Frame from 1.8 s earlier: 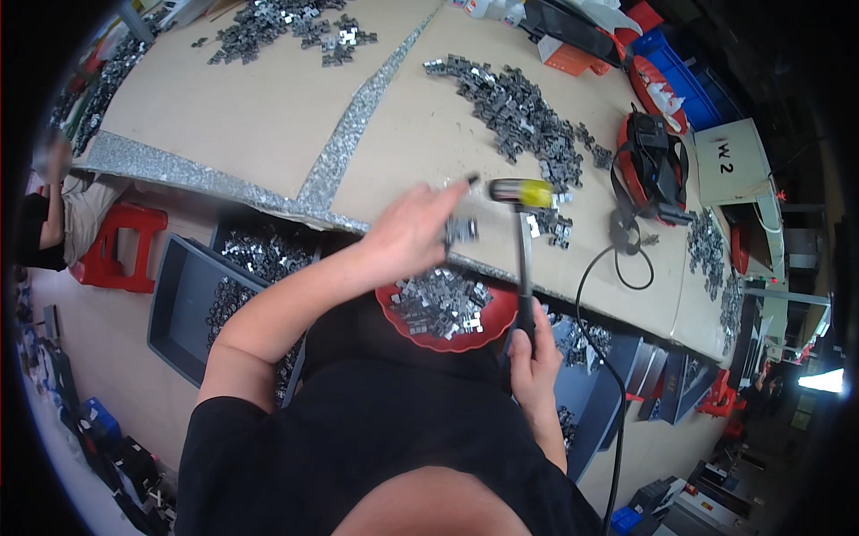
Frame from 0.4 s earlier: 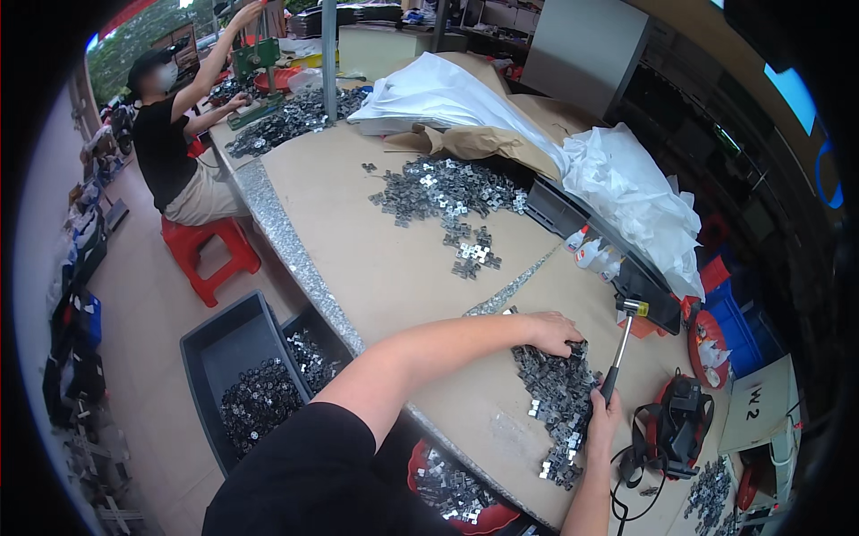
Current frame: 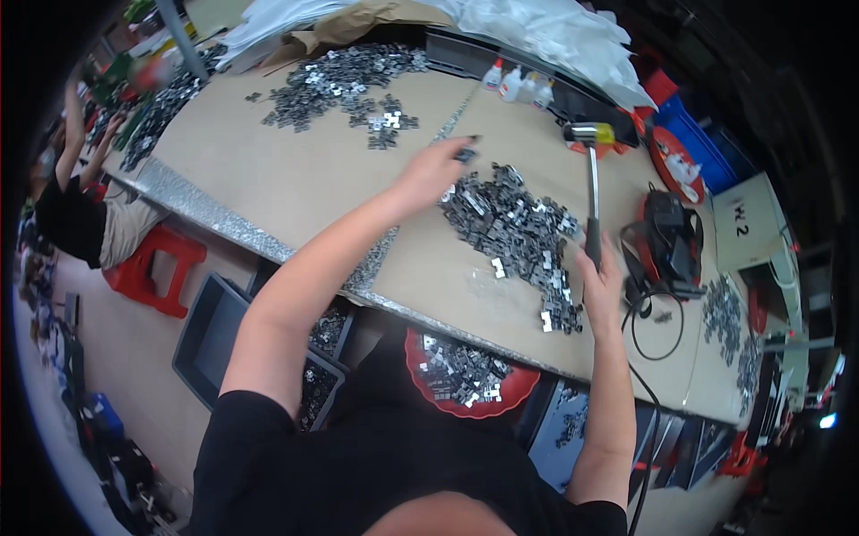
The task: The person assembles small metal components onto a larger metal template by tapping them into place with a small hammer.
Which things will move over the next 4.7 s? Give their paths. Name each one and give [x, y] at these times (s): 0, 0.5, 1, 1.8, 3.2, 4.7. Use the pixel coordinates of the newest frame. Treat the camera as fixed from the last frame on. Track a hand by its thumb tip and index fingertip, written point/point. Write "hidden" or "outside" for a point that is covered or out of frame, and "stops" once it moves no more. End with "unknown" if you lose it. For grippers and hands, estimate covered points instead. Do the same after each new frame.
small mallet with yellow and black head: [593, 208] [595, 254] [578, 332] [530, 365] [520, 363] [529, 361]
small metal hinge: hidden hidden [448, 200] [486, 295] [486, 305] [488, 305]
left hand: [462, 168]/[471, 146] [464, 219]/[470, 196] [432, 220]/[436, 188] [466, 287]/[482, 255] [471, 316]/[480, 271] [472, 321]/[490, 269]
right hand: [582, 258]/[584, 248] [566, 290]/[573, 279] [549, 375]/[550, 362] [523, 419]/[541, 390] stops

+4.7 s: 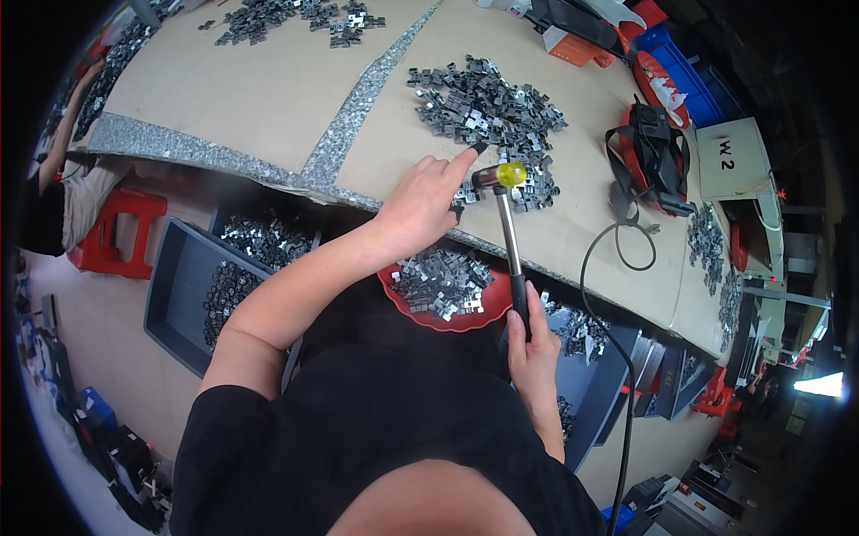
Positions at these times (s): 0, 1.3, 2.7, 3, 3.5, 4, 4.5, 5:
small mallet with yellow and black head: [514, 257] [533, 262] [519, 254] [504, 254] [522, 258] [529, 254] [519, 252] [507, 257]
small metal hinge: hidden [429, 124] [466, 190] [465, 192] [465, 201] hidden hidden hidden
small metal hinge: hidden hidden hidden hidden hidden [445, 141] [447, 178] [466, 191]
left hand: [448, 212]/[467, 154] [410, 136]/[429, 103] [443, 207]/[460, 147] [444, 207]/[461, 146] [441, 219]/[465, 162] [433, 163]/[442, 123] [427, 193]/[456, 150] [442, 205]/[464, 161]

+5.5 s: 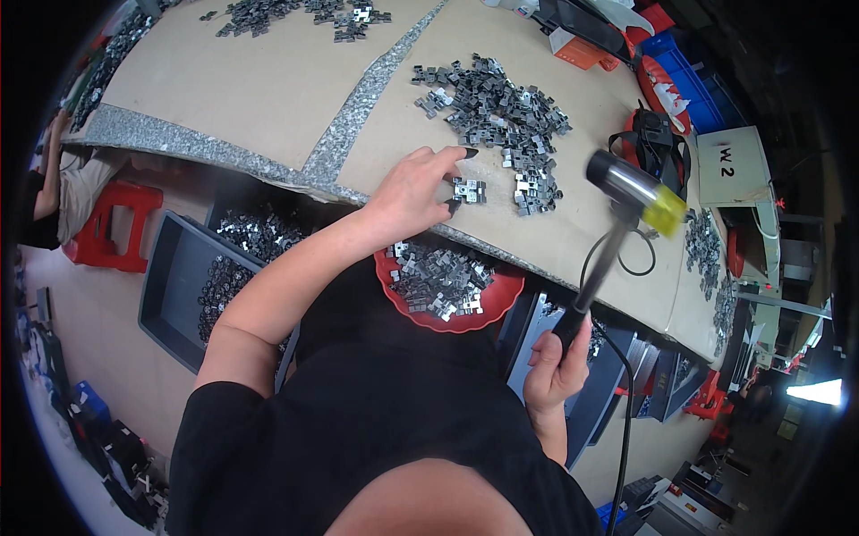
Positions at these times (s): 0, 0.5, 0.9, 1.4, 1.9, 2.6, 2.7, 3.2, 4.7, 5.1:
small mallet with yellow and black head: [592, 284] [555, 260] [539, 259] [518, 261] [540, 264] [536, 258] [537, 258] [529, 264] [534, 262] [565, 270]
small metal hinge: hidden hidden hidden hidden hidden [437, 105] [432, 108] [418, 125] [470, 191] hidden
left hand: [444, 205]/[464, 157] [442, 206]/[469, 154] [449, 209]/[479, 155] [452, 209]/[483, 154] [452, 207]/[479, 150] [421, 119]/[433, 84] [418, 125]/[431, 90] [398, 132]/[425, 105] [447, 209]/[469, 146] [444, 232]/[476, 188]
right hand: [542, 334]/[567, 303] [537, 321]/[555, 289] [528, 319]/[544, 289] [518, 319]/[534, 288] [519, 320]/[536, 288] [528, 320]/[545, 290] [529, 320]/[545, 291] [523, 324]/[538, 294] [517, 323]/[533, 291] [542, 328]/[561, 295]

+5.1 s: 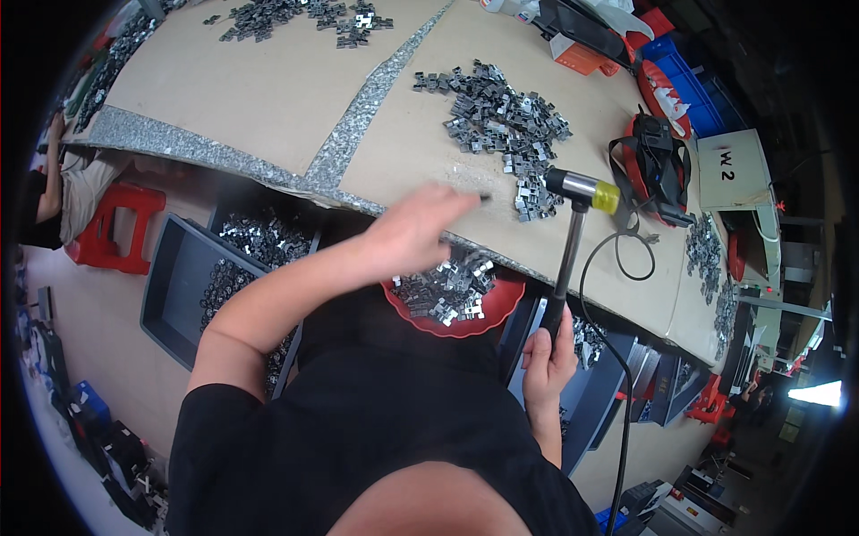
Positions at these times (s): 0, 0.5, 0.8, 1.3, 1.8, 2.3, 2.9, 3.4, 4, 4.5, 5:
small mallet with yellow and black head: [564, 275] [534, 266] [529, 265] [501, 263] [574, 284] [556, 266] [535, 262] [533, 261] [502, 258] [540, 264] [556, 267]
small metal hinge: hidden hidden [458, 140] [458, 196] [463, 198] [469, 243] hidden hidden hidden hidden hidden
small metal hinge: hidden hidden hidden [467, 150] [467, 150] [467, 150] [475, 149] [480, 157] [459, 197] [460, 196] hidden
left hand: [442, 238]/[474, 193] [439, 147]/[453, 122] [437, 146]/[457, 125] [427, 189]/[458, 166] [443, 214]/[461, 160] [445, 241]/[477, 201] [451, 169]/[467, 134] [460, 169]/[477, 140] [430, 188]/[460, 157] [432, 210]/[456, 157] [439, 230]/[472, 196]
right hand: [541, 333]/[560, 300] [526, 323]/[541, 293] [522, 323]/[539, 292] [507, 323]/[521, 291] [535, 334]/[557, 303] [541, 326]/[559, 294] [529, 321]/[543, 291] [527, 319]/[542, 289] [507, 320]/[521, 288] [524, 329]/[544, 295] [535, 326]/[552, 294]

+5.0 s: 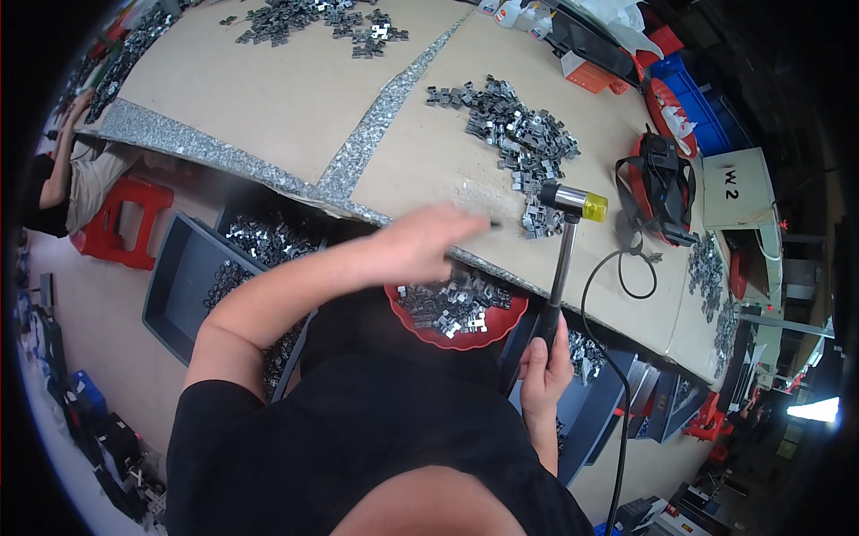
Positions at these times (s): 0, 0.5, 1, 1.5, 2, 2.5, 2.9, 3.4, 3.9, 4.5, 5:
small mallet with yellow and black head: [560, 284] [527, 283] [518, 280] [539, 292] [547, 285] [528, 282] [520, 282] [516, 279] [546, 289] [553, 288] [533, 283]
small metal hinge: hidden [454, 172] [476, 215] [471, 261] hidden hidden hidden hidden hidden hidden hidden
small metal hinge: hidden hidden hidden hidden [504, 153] [445, 185] [450, 191] [480, 212] [474, 241] hidden hidden
small metal hinge: hidden hidden hidden hidden hidden [503, 162] [503, 162] [503, 162] [503, 162] [505, 165] [486, 196]
left hand: [446, 244]/[480, 212] [432, 181]/[456, 133] [452, 226]/[479, 177] [445, 252]/[482, 211] [489, 165]/[504, 141] [434, 194]/[435, 171] [427, 208]/[443, 161] [460, 222]/[481, 173] [445, 248]/[477, 204] [474, 175]/[505, 151] [463, 205]/[487, 182]
right hand: [538, 342]/[556, 311] [521, 342]/[539, 312] [519, 344]/[536, 313] [529, 349]/[546, 319] [536, 342]/[551, 315] [523, 340]/[539, 310] [518, 342]/[533, 312] [521, 342]/[536, 311] [534, 347]/[551, 317] [541, 342]/[558, 314] [527, 341]/[543, 312]

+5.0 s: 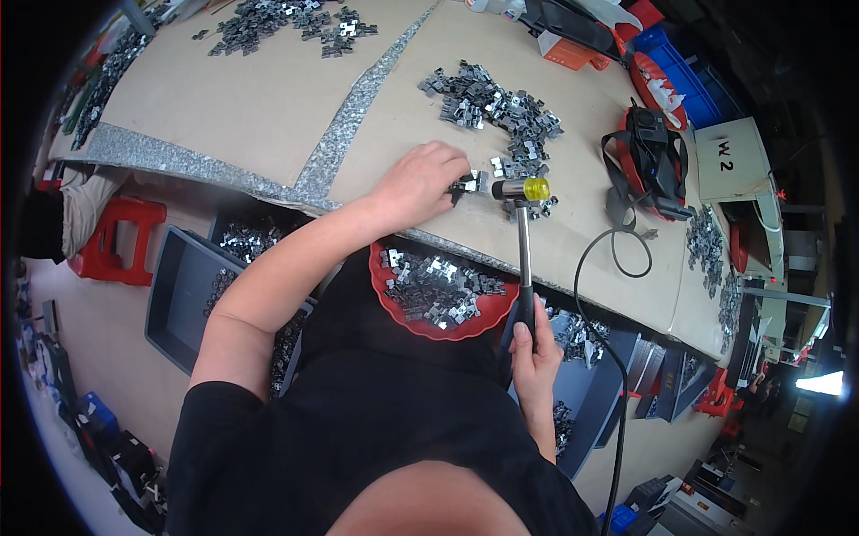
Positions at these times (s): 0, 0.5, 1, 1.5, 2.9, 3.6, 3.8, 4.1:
small mallet with yellow and black head: [525, 268] [502, 265] [502, 266] [570, 271] [520, 264] [544, 270] [492, 264] [553, 265]
small metal hinge: [470, 182] [463, 200] [460, 200] hidden hidden hidden hidden hidden
small metal hinge: hidden hidden hidden hidden [451, 179] [457, 191] [450, 196] [451, 239]
left hand: [447, 194]/[470, 169] [440, 214]/[465, 165] [438, 214]/[462, 164] [492, 231]/[515, 196] [419, 197]/[445, 152] [431, 211]/[453, 159] [431, 210]/[453, 157] [422, 246]/[456, 204]
right hand: [522, 328]/[537, 297] [505, 325]/[521, 291] [507, 326]/[520, 294] [551, 328]/[568, 298] [518, 324]/[534, 293] [520, 327]/[542, 294] [498, 326]/[513, 292] [538, 322]/[557, 292]

